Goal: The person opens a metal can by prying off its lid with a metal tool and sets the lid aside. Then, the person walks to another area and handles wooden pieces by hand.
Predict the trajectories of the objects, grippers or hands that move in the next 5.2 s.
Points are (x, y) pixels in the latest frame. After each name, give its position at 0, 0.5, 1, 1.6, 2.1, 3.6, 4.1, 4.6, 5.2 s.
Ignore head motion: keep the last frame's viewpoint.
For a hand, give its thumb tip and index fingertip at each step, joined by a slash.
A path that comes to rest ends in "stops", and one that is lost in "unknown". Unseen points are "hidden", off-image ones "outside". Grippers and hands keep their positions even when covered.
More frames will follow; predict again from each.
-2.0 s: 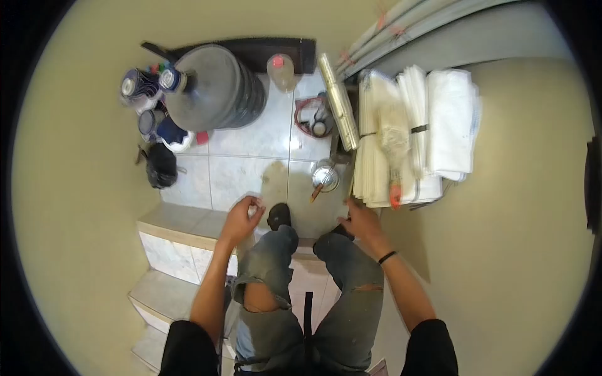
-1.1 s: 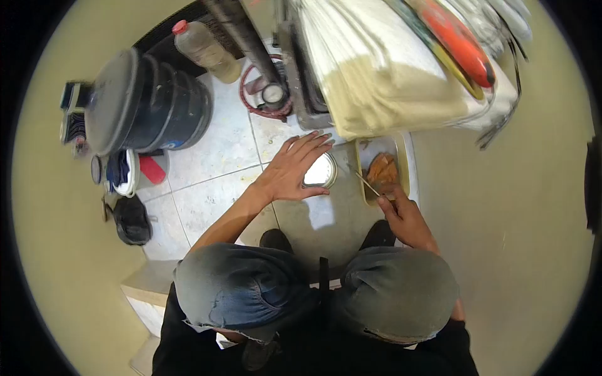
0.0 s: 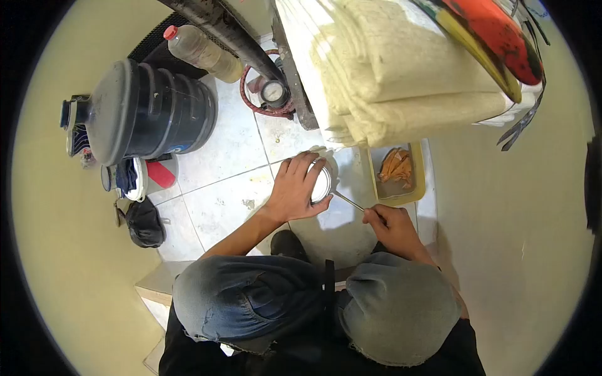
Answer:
small metal paint can: (319, 180) (317, 180) (316, 182) (312, 183) (311, 185) (312, 194) (316, 197) (304, 189) (301, 174)
screwdriver with orange-brown handle: (361, 209) (343, 196) (348, 204) (340, 201) (342, 205) (333, 204) (327, 199) (332, 206) hidden
left hand: (326, 198)/(322, 161) (325, 192)/(323, 161) (326, 198)/(325, 165) (321, 200)/(325, 169) (320, 203)/(308, 159) (311, 203)/(309, 166) (308, 201)/(308, 164) (318, 205)/(300, 162) (309, 179)/(297, 146)
right hand: (366, 212)/(369, 221) (351, 203)/(358, 200) (358, 214)/(352, 200) (346, 207)/(350, 204) (359, 205)/(361, 205) (339, 214)/(332, 199) (326, 209)/(319, 193) (351, 207)/(346, 197) (329, 185)/(335, 177)

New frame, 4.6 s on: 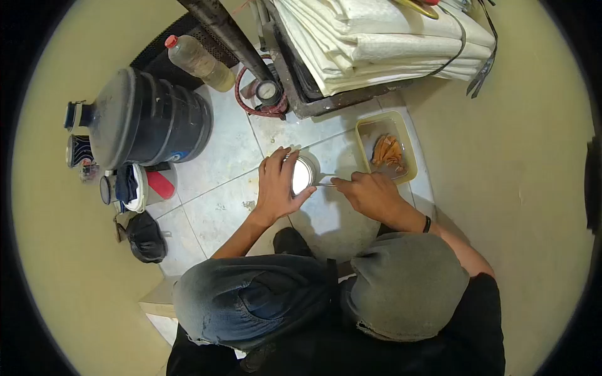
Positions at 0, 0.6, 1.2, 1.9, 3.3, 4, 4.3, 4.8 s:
small metal paint can: (303, 175) (291, 164) (285, 165) (277, 166) (279, 180) (298, 171) stops
screwdriver with orange-brown handle: (331, 184) hidden hidden (322, 163) hidden (328, 182) (316, 175) (328, 185)
left hand: (317, 191)/(296, 152) (306, 172)/(291, 142) (334, 157)/(334, 136) (309, 178)/(309, 174) (272, 168)/(273, 157) (290, 164)/(294, 153) stops
right hand: (348, 188)/(342, 181) (325, 172)/(330, 166) (332, 163)/(333, 156) (335, 172)/(333, 169) (298, 189)/(298, 184) (342, 192)/(333, 183) (333, 186)/(331, 185) (342, 195)/(333, 185)

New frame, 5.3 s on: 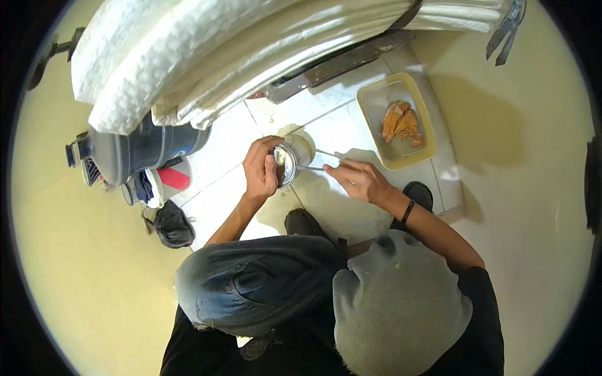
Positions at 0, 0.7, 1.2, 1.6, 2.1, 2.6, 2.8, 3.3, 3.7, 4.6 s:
small metal paint can: (288, 161) (275, 164) (272, 162) (266, 162) (268, 162) (266, 165) (269, 164) (270, 164) (268, 166) (277, 165)
screwdriver with orange-brown handle: (322, 169) (316, 168) (283, 164) (305, 164) (309, 163) (313, 163) (298, 164) (293, 157) (310, 166) (310, 170)
left hand: (272, 152)/(280, 141) (256, 161)/(256, 141) (251, 154)/(260, 141) (250, 151)/(257, 139) (252, 153)/(258, 142) (248, 159)/(251, 143) (242, 148)/(249, 142) (254, 145)/(259, 145) (256, 145)/(263, 145) (285, 182)/(258, 144)
right hand: (337, 175)/(327, 165) (332, 179)/(324, 167) (301, 172)/(303, 169) (323, 172)/(314, 162) (321, 166)/(308, 158) (330, 170)/(313, 155) (317, 172)/(305, 162) (311, 166)/(301, 156) (328, 179)/(310, 162) (331, 183)/(314, 165)

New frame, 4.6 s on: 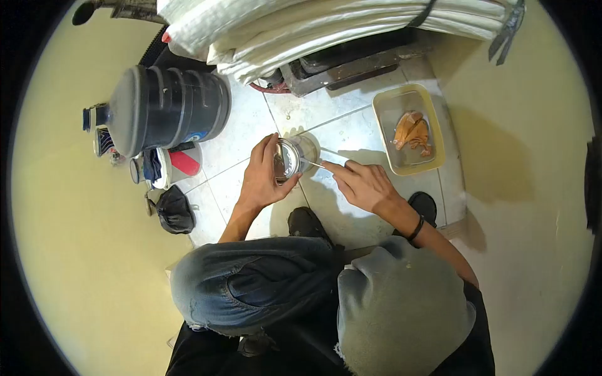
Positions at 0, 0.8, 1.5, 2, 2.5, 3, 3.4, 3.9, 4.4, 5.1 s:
screwdriver with orange-brown handle: (323, 166) (315, 165) (309, 162) (311, 162) (318, 155) (310, 161) (309, 161) (309, 161) (314, 162) (325, 165)
left hand: (297, 176)/(275, 135) (294, 175)/(275, 136) (292, 175)/(273, 137) (292, 175)/(273, 137) (289, 182)/(278, 140) (264, 139)/(279, 140) (266, 137)/(277, 139) (265, 138)/(277, 139) (265, 138)/(277, 140) (275, 133)/(284, 140)
right hand: (341, 181)/(327, 162) (340, 179)/(323, 159) (326, 168)/(322, 166) (323, 167)/(323, 170) (331, 162)/(330, 156) (333, 169)/(324, 156) (326, 165)/(322, 158) (318, 164)/(325, 169) (318, 167)/(321, 174) (341, 176)/(343, 176)

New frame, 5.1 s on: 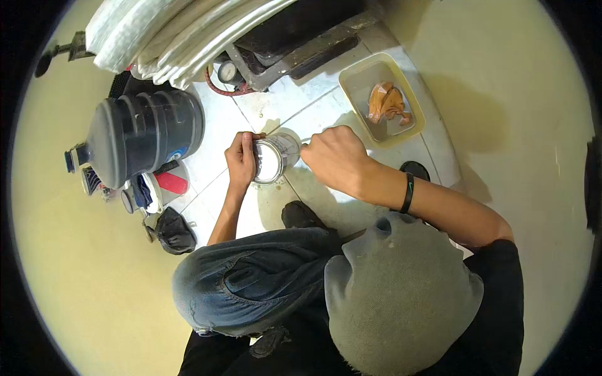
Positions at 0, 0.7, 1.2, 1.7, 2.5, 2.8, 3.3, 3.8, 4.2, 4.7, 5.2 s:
screwdriver with orange-brown handle: (301, 152) (295, 160) (295, 159) (299, 159) (299, 166) (307, 172) (328, 161) (328, 161) (330, 166) (324, 164) (318, 156)
left hand: (247, 132)/(259, 138) (243, 140)/(254, 140) (239, 141)/(251, 142) (239, 142)/(252, 143) (239, 141)/(253, 142) (248, 139)/(262, 140) (266, 133)/(274, 136) (252, 128)/(262, 133) (244, 126)/(255, 132) (240, 124)/(252, 129) (256, 129)/(263, 133)
right hand: (319, 160)/(321, 160) (310, 170)/(313, 166) (301, 163)/(306, 166) (298, 161)/(303, 168) (298, 166)/(301, 183) (310, 174)/(318, 190) (334, 168)/(341, 163) (335, 165)/(337, 159) (337, 172)/(338, 167) (331, 171)/(331, 165) (325, 161)/(325, 157)

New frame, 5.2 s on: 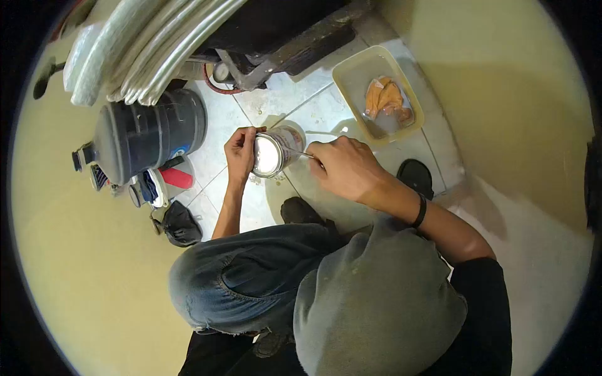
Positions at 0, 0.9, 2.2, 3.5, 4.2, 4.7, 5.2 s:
left hand: (251, 127)/(259, 131) (248, 124)/(257, 122) (256, 128)/(266, 127) (264, 135)/(272, 134) (249, 133)/(265, 135) (255, 135)/(264, 135) (276, 178)/(254, 138)
right hand: (315, 160)/(316, 156) (313, 161)/(314, 155) (313, 161)/(332, 158) (322, 161)/(335, 162) (305, 159)/(324, 157) (305, 155)/(331, 165) (308, 160)/(333, 174)

